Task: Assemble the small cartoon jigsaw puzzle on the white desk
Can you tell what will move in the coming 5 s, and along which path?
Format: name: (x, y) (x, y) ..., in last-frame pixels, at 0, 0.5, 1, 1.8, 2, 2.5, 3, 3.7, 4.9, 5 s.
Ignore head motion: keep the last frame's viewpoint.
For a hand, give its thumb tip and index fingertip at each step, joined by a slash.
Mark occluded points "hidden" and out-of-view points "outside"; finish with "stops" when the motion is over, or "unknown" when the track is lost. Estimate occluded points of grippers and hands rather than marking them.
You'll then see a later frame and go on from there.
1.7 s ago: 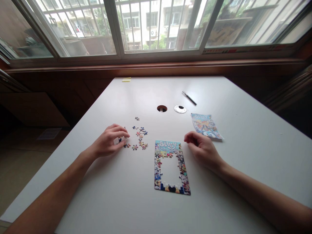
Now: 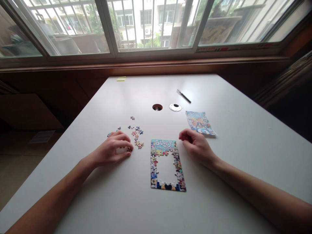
orange and pink jigsaw piece: (136, 142) (136, 142) (136, 142) (136, 145) (136, 145) (168, 151) hidden hidden hidden hidden
left hand: (129, 152)/(133, 151) (125, 151)/(129, 147) (129, 153)/(128, 151) (133, 147)/(134, 146) (134, 145)/(134, 146) (169, 153)/(168, 152) (170, 154)/(170, 154) (170, 154)/(172, 153) (167, 162)/(174, 156) (168, 164)/(175, 156)
right hand: (185, 141)/(181, 140) (184, 141)/(181, 140) (184, 141)/(181, 140) (185, 141)/(180, 140) (185, 141)/(180, 140) (182, 143)/(176, 142) (175, 145)/(170, 146) stops

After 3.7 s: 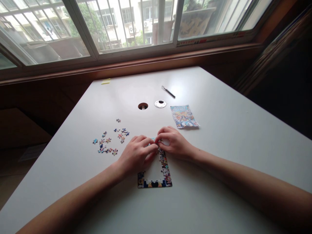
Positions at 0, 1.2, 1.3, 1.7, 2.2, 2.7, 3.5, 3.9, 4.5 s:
left hand: (155, 151)/(158, 151) (152, 160)/(159, 153) (154, 162)/(160, 153) (115, 142)/(117, 141) (100, 148)/(100, 151) (95, 150)/(93, 154) (96, 151)/(94, 154) (95, 148)/(96, 151) (100, 145)/(103, 147)
right hand: (160, 142)/(156, 144) (160, 142)/(156, 144) (160, 142)/(156, 144) (162, 142)/(156, 142) (166, 138)/(167, 138) stops

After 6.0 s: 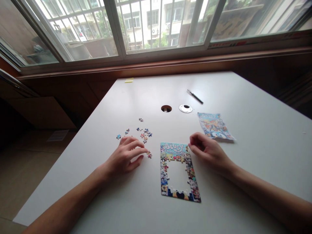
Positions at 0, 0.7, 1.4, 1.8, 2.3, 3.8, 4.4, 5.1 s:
yellow and pink jigsaw piece: (149, 155) (151, 157) (152, 158) (152, 158) (159, 162) (170, 162) stops
left hand: (142, 156)/(149, 153) (149, 156)/(151, 155) (148, 158)/(150, 157) (149, 157)/(151, 158) (158, 161)/(158, 161) (160, 166)/(170, 165) (163, 168)/(171, 165) (141, 146)/(143, 149)
right hand: (191, 146)/(192, 146) (191, 146)/(192, 147) (190, 145)/(192, 146) (191, 146)/(193, 146) (189, 150)/(188, 150) (184, 169)/(175, 165) (183, 168)/(172, 164) (190, 147)/(192, 149)

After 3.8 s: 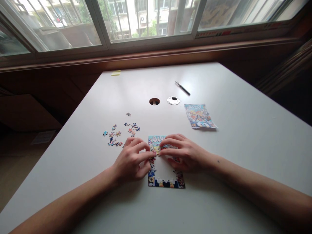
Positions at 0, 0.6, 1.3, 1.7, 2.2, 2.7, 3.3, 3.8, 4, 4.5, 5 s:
left hand: (148, 159)/(157, 157) (150, 161)/(158, 157) (128, 141)/(129, 144) (112, 141)/(111, 143) (115, 140)/(115, 143) (117, 141)/(118, 144) stops
right hand: (170, 159)/(161, 157) (169, 158)/(159, 156) (175, 138)/(177, 139) (179, 130)/(186, 135) (177, 134)/(183, 138) stops

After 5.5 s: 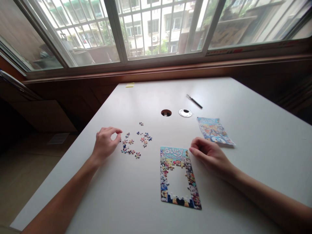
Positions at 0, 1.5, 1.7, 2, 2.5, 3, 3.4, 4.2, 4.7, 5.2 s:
red and orange jigsaw piece: (131, 142) (131, 142) (131, 142) (132, 141) (131, 144) (157, 158) (181, 161) (176, 167) stops
left hand: (120, 134)/(122, 134) (122, 137)/(125, 136) (126, 139)/(129, 137) (130, 143)/(131, 142) (130, 144)/(130, 143) (154, 157)/(157, 156) (178, 164)/(180, 159) (167, 168)/(176, 169) (167, 169)/(175, 171) (167, 170)/(177, 168)
right hand: (191, 147)/(196, 153) (190, 148)/(197, 154) (191, 148)/(197, 153) (190, 148)/(196, 154) (190, 149)/(196, 154) (187, 158)/(190, 159) (183, 164)/(183, 157) (182, 169)/(181, 167) (182, 169)/(179, 166) (183, 168)/(178, 168)

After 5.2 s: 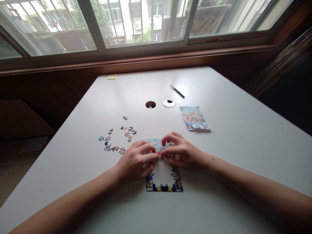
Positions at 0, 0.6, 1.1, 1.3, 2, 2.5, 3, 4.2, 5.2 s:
left hand: (151, 161)/(161, 158) (152, 162)/(160, 159) (152, 162)/(159, 160) (152, 162)/(159, 160) (152, 162)/(159, 161) (152, 162)/(160, 159) (125, 144)/(129, 145) (104, 134)/(107, 135) (122, 146)/(133, 144)
right hand: (166, 156)/(162, 157) (170, 154)/(162, 158) (169, 154)/(161, 157) (169, 154)/(161, 157) (170, 154)/(161, 158) (170, 153)/(162, 158) (179, 131)/(176, 122) (178, 134)/(177, 131) (181, 137)/(177, 133)

